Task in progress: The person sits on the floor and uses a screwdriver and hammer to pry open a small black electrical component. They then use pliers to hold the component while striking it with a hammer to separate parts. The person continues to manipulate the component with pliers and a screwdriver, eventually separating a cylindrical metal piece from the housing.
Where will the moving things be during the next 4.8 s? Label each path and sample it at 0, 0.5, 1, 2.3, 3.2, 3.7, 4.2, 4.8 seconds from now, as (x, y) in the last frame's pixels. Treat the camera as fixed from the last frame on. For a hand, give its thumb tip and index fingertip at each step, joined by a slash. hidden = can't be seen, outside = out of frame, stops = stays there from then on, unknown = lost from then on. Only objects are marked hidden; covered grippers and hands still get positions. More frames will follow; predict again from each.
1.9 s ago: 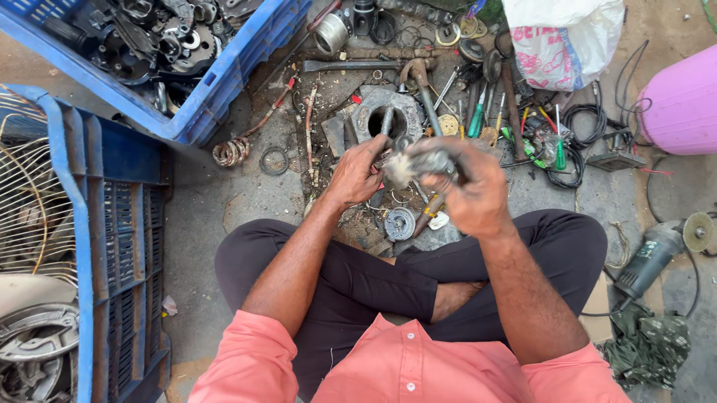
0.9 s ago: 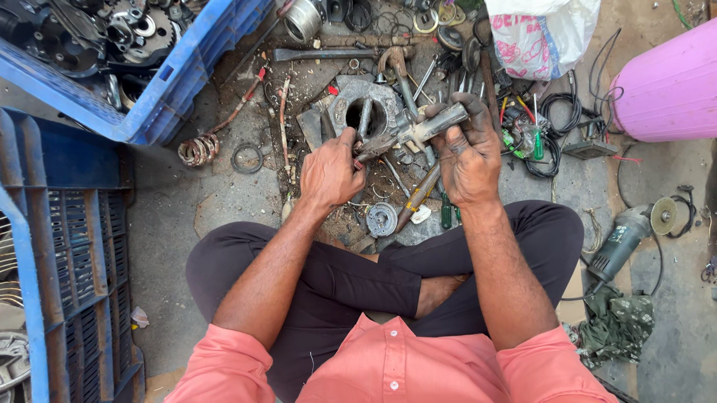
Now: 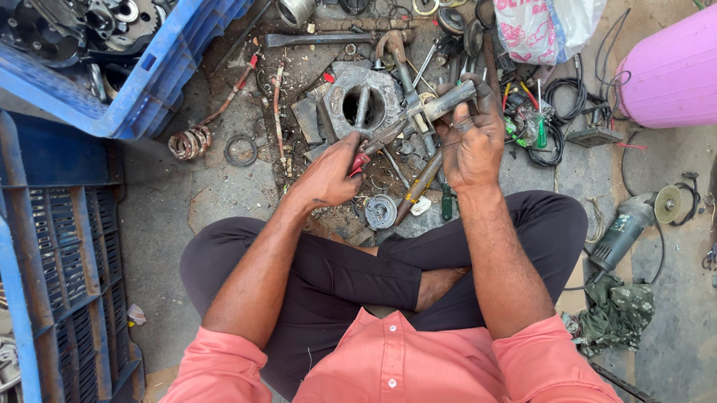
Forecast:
metal housing with cylindrical stem: (439, 106) (433, 101) (432, 93) (421, 87) (427, 89) (433, 91) (431, 88) (421, 79)
left hand: (358, 174)/(357, 152) (366, 165)/(366, 136) (348, 163)/(349, 143) (363, 194)/(367, 155) (354, 185)/(370, 150) (375, 166)/(374, 143) (368, 164)/(356, 134) (371, 166)/(362, 140)
right hand: (461, 105)/(466, 78) (452, 102)/(463, 82) (451, 94)/(458, 70) (457, 65)/(445, 60) (467, 64)/(456, 56) (475, 67)/(462, 60) (473, 77)/(461, 59) (442, 77)/(450, 42)

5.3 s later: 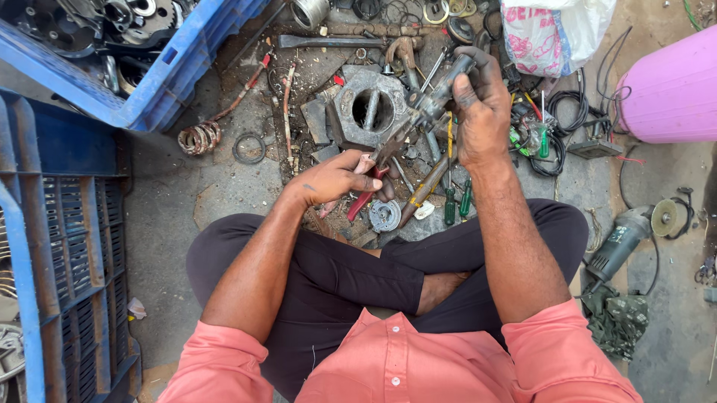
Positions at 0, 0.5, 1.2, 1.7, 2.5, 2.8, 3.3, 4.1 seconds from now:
metal housing with cylindrical stem: (440, 90) (436, 96) (436, 88) (436, 132) (470, 100) (400, 159) (404, 153) (406, 157)
red-handled pliers: (370, 168) (366, 165) (364, 163) (339, 142) (328, 129) (318, 124) (317, 133) (325, 122)
left hand: (377, 185)/(386, 175) (375, 179)/(387, 169) (374, 173)/(381, 169) (353, 156)/(351, 158) (341, 133)/(344, 137) (339, 126)/(341, 130) stops
right hand: (457, 76)/(462, 53) (468, 85)/(464, 79) (476, 95)/(464, 101) (436, 131)/(431, 136) (444, 145)/(441, 144) (397, 166)/(418, 145) (399, 168)/(417, 163) (404, 175)/(425, 168)

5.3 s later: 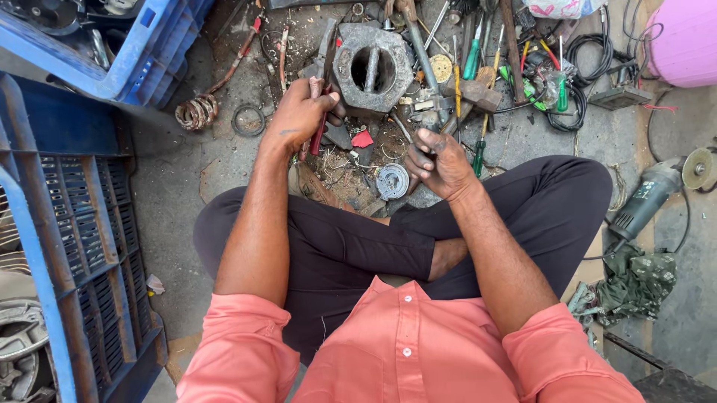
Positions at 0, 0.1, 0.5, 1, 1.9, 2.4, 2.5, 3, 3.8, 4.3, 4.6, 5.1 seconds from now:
metal housing with cylindrical stem: (427, 115) (425, 114) (437, 126) (433, 133) (415, 112) (380, 138) (377, 138) (368, 119) (369, 109) (374, 98) (371, 52) (352, 61)
red-handled pliers: (320, 92) (320, 90) (322, 97) (322, 97) (323, 95) (338, 96) (339, 94) (329, 84) (332, 81) (322, 71) (289, 64) (296, 69)
left hand: (334, 96)/(336, 102) (335, 96)/(338, 102) (337, 104)/(340, 105) (337, 104)/(338, 104) (340, 105)/(341, 107) (366, 109)/(360, 102) (372, 118)/(361, 101) (369, 122)/(353, 84) (371, 130)/(356, 83) (363, 108)/(345, 74) (334, 74)/(315, 59) (328, 78)/(316, 69)
right hand: (425, 131)/(428, 150) (427, 132)/(430, 151) (421, 160)/(412, 158) (411, 162)/(402, 149) (435, 113)/(393, 124) (401, 132)/(363, 158) (397, 135)/(356, 161) (389, 143)/(369, 138) (382, 137)/(385, 112) (373, 123)/(384, 65) (370, 74)/(380, 29) (352, 87)/(365, 43)

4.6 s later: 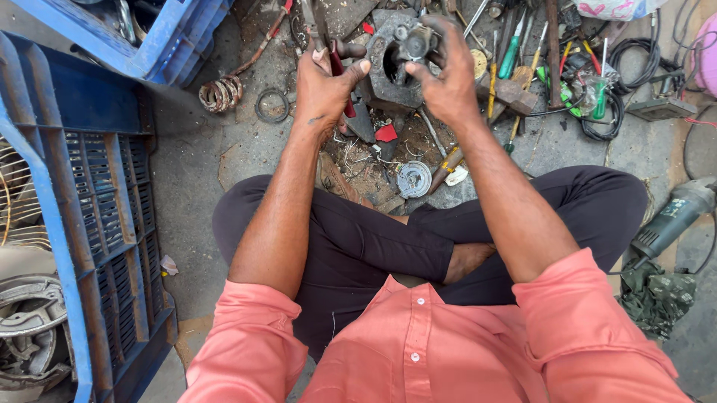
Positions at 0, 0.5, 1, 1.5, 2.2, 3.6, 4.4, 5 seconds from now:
metal housing with cylindrical stem: (412, 47) (389, 53) (414, 60) stops
red-handled pliers: (325, 54) (330, 59) (351, 95) (322, 104) (313, 109) (325, 108) stops
steel punch rod: (432, 132) (432, 132) (432, 132) (432, 132) (432, 132) (403, 43) (414, 35) (411, 33)
screwdriver with yellow shaft and green handle: (492, 103) (492, 103) (492, 103) (492, 103) (492, 103) (492, 103) (536, 118) (568, 48)
left hand: (369, 66)/(351, 50) (361, 70)/(350, 59) (356, 108)/(351, 85) (321, 128)/(309, 86) (319, 126)/(289, 89) (392, 48)/(385, 35) (402, 42)/(396, 30) (400, 43)/(393, 33)
right hand: (405, 68)/(421, 21) (384, 80)/(402, 34) (444, 136)/(463, 102) (471, 133)/(481, 128) (436, 152)/(440, 148) (470, 146)/(493, 137) (506, 127)/(531, 110) (543, 87)/(569, 77)

